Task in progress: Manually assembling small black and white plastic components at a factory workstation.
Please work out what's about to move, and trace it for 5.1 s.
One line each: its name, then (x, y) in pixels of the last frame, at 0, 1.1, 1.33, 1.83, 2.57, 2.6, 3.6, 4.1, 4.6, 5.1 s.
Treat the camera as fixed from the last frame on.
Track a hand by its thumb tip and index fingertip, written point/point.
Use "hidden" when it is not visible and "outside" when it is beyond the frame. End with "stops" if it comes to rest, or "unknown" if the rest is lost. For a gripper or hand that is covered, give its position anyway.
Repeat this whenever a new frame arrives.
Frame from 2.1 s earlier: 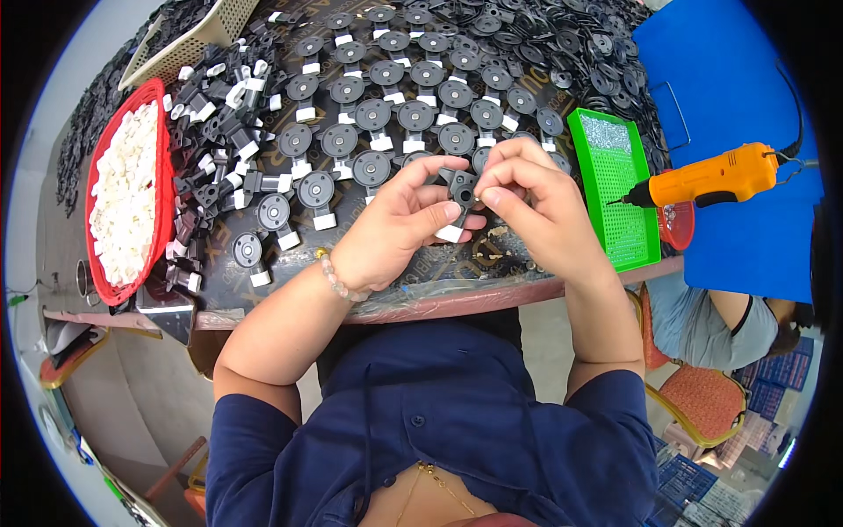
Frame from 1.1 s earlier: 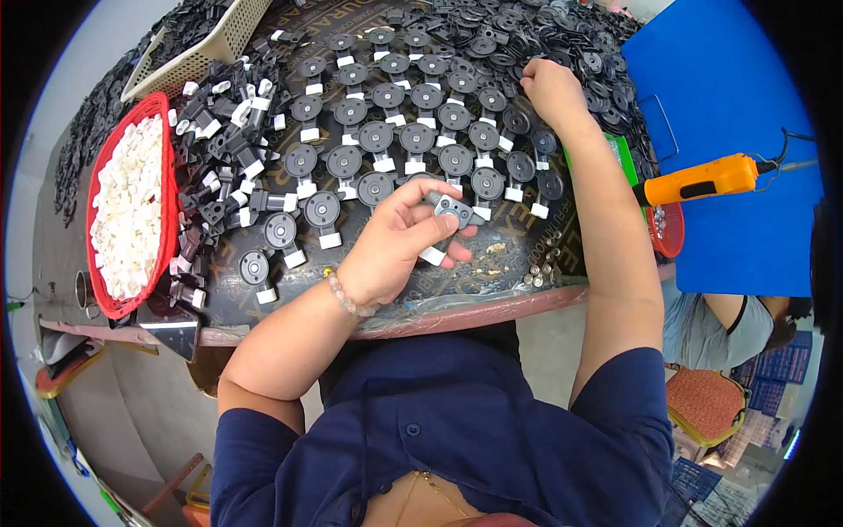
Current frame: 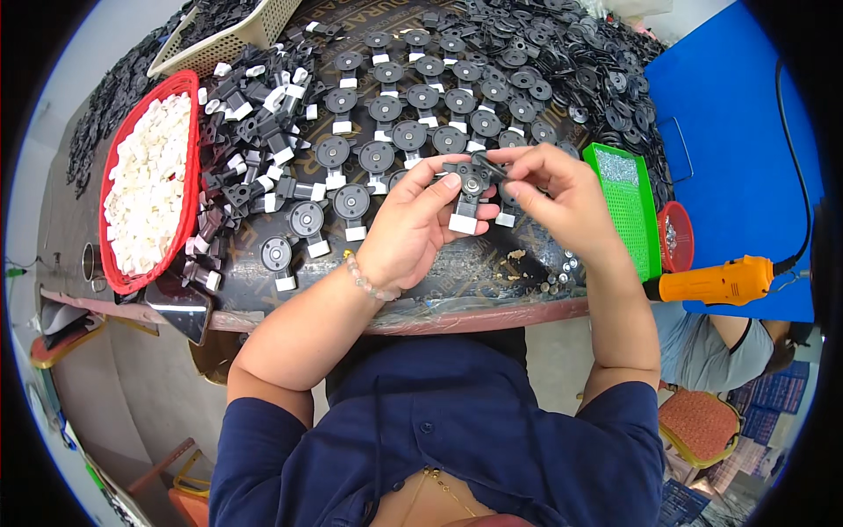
black bracket with white tip: (468, 194) (543, 214) (540, 245) (539, 243) (544, 235) stops
black plastic disc: (490, 166) (554, 194) (548, 229) (544, 225) (546, 218) stops
black bracket with white tip: hidden hidden hidden hidden (274, 182) (271, 179) (443, 184) (444, 190) (457, 189) (468, 196)
left hand: (454, 176)/(468, 162) (448, 207)/(466, 170) outside unknown
right hand: (512, 188)/(516, 178) (552, 221)/(546, 171) (546, 246)/(544, 206) (542, 229)/(542, 194) (281, 193)/(287, 171) (277, 188)/(282, 167) (572, 255)/(573, 250) (569, 258)/(572, 255) (578, 247)/(578, 243) (494, 201)/(484, 187)

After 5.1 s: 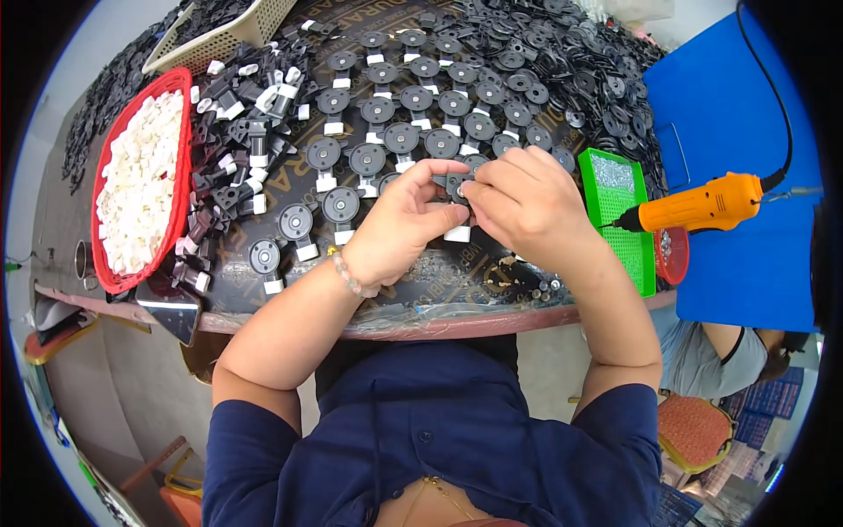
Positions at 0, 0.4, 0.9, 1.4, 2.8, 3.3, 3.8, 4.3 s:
black bracket with white tip: (458, 202) (447, 202) (447, 192) (425, 157) (481, 243) (469, 251) stops
black plastic disc: hidden hidden (527, 76) (468, 275) (494, 220) (475, 231) stops
black bracket with white tip: hidden hidden hidden hidden hidden hidden (226, 177) (342, 131)
small metal bearing: (462, 190) (452, 177) (438, 161) (425, 146) hidden hidden hidden hidden
left hand: (465, 209)/(469, 171) (454, 189)/(460, 173) (448, 179)/(453, 162) (403, 140)/(417, 124) (429, 181)/(442, 136) (242, 219)/(246, 196) (230, 196)/(230, 181) (291, 129)/(330, 89)
right hand: (485, 207)/(475, 193) (566, 114)/(567, 101) (525, 85)/(530, 64) (494, 289)/(483, 274) (501, 244)/(493, 195) (493, 249)/(483, 211) (558, 273)/(553, 256) (563, 264)/(561, 256)

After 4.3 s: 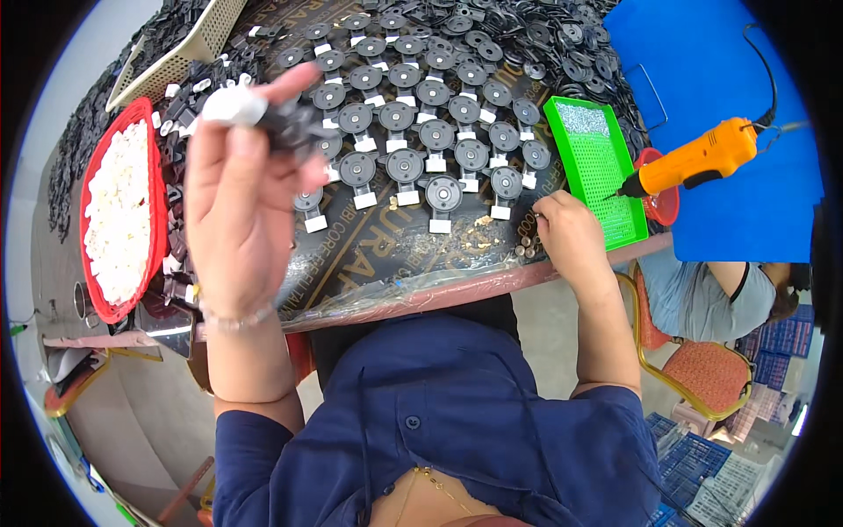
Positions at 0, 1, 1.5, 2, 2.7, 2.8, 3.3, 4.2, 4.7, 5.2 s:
black bracket with white tip: (274, 119) (416, 163) (422, 175) (396, 171) (388, 154) (390, 168) (386, 175) (255, 196) (249, 204) (248, 204)
black plastic disc: hidden hidden hidden (481, 41) (405, 131) (397, 140) (387, 145) (254, 174) (245, 181) (242, 183)
black bracket with white tip: hidden hidden hidden hidden hidden hidden hidden hidden (177, 281) (162, 324)
left hand: (226, 128)/(256, 83) (398, 155)/(405, 129) (415, 166)/(424, 141) (404, 161)/(402, 140) (362, 133)/(381, 118) (361, 136)/(385, 119) (361, 131)/(383, 116) (208, 283)/(181, 276) (204, 293)/(186, 278) (159, 326)/(141, 302)
right hand: (546, 219)/(542, 211) (539, 207)/(533, 200) (457, 157)/(443, 145) (486, 49)/(502, 43) (396, 154)/(410, 102) (386, 164)/(401, 112) (387, 171)/(391, 118) (258, 190)/(259, 155) (251, 195)/(248, 157) (513, 168)/(509, 153)

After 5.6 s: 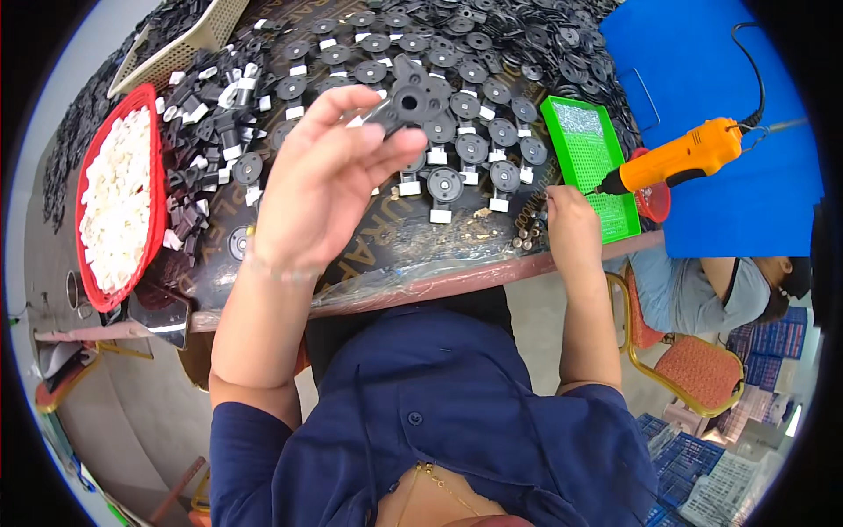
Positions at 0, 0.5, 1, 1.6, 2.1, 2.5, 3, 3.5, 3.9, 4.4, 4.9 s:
black bracket with white tip: (399, 109) (396, 142) (414, 160) (426, 172) (410, 166) (408, 156) (406, 153) (413, 154) (417, 157) (424, 160) (414, 178)
black plastic disc: hidden hidden hidden hidden hidden hidden (517, 52) (464, 115) (465, 123) (458, 131) (425, 156)
small metal bearing: hidden hidden (530, 180) (429, 163) (419, 154) (411, 147) (407, 142) (414, 144) (421, 146) (429, 150) hidden
left hand: (360, 136)/(370, 100) (379, 151)/(408, 110) (422, 173)/(412, 114) (436, 181)/(433, 137) (415, 151)/(412, 134) (401, 137)/(408, 123) (393, 136)/(407, 118) (396, 136)/(412, 118) (404, 138)/(419, 123) (407, 141)/(421, 127) (409, 146)/(419, 130)
right hand: (551, 203)/(551, 194) (548, 203)/(548, 196) (534, 185)/(532, 174) (458, 154)/(451, 144) (516, 53)/(516, 50) (529, 65)/(528, 65) (520, 66)/(513, 45) (481, 134)/(462, 86) (475, 133)/(467, 95) (456, 156)/(461, 118) (431, 183)/(427, 134)

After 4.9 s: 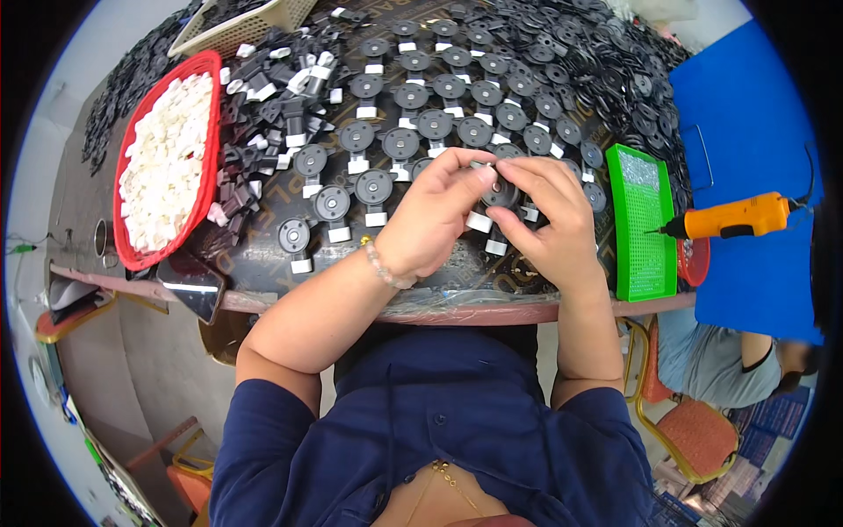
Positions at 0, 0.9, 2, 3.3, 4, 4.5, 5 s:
black bracket with white tip: (485, 207) (262, 270) stops
black plastic disc: (499, 187) (255, 250) stops
black bracket with white tip: hidden hidden (511, 156) (510, 202) (490, 188) (490, 186) (493, 176)
black plastic disc: hidden hidden hidden hidden (563, 76) (564, 87) (556, 119)
small metal bearing: hidden hidden hidden (554, 195) hidden hidden (495, 165)
left hand: (486, 174)/(497, 159) (242, 241)/(228, 224) (489, 163)/(500, 100) (499, 201)/(520, 168) (500, 176)/(502, 163) (501, 176)/(504, 162) (480, 152)/(499, 142)
right hand: (499, 214)/(506, 167) (527, 224)/(531, 184) (589, 264)/(592, 262) (577, 205)/(579, 197) (574, 90)/(566, 75) (567, 95)/(566, 81) (566, 124)/(567, 122)

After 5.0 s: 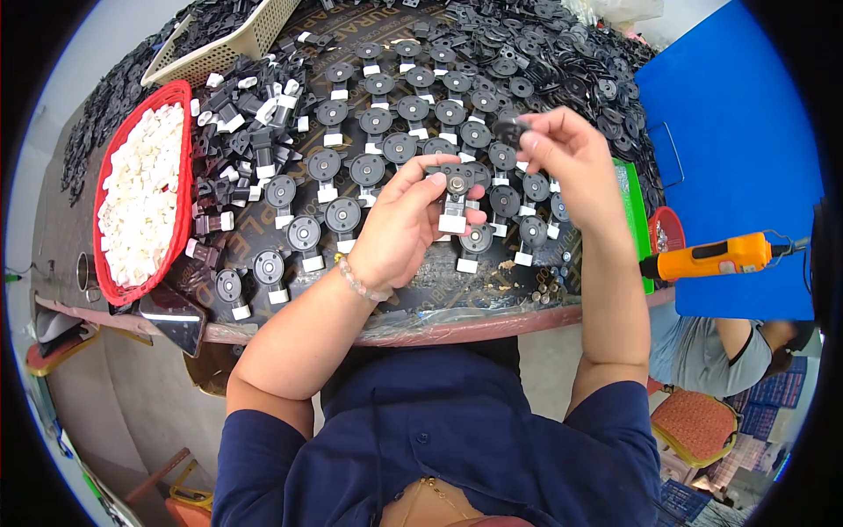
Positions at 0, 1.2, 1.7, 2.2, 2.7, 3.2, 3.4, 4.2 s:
black bracket with white tip: (454, 196) (436, 273) (342, 301) (337, 295) stops
black plastic disc: (514, 133) (446, 247) (341, 280) (335, 273) stops
black bracket with white tip: hidden hidden hidden hidden (203, 290) (486, 221) (475, 229) (491, 246)
left hand: (440, 173)/(458, 161) (337, 236)/(334, 163) (195, 284)/(190, 262) (195, 276)/(191, 245) (217, 313)/(172, 271) (480, 231)/(487, 177) (470, 237)/(476, 187) (486, 256)/(498, 216)
right hand: (524, 136)/(526, 134) (465, 269)/(447, 224) (358, 293)/(333, 261) (516, 256)/(516, 238) (557, 276)/(559, 274) (557, 272)/(561, 274) (557, 271)/(560, 271) (517, 245)/(515, 238)

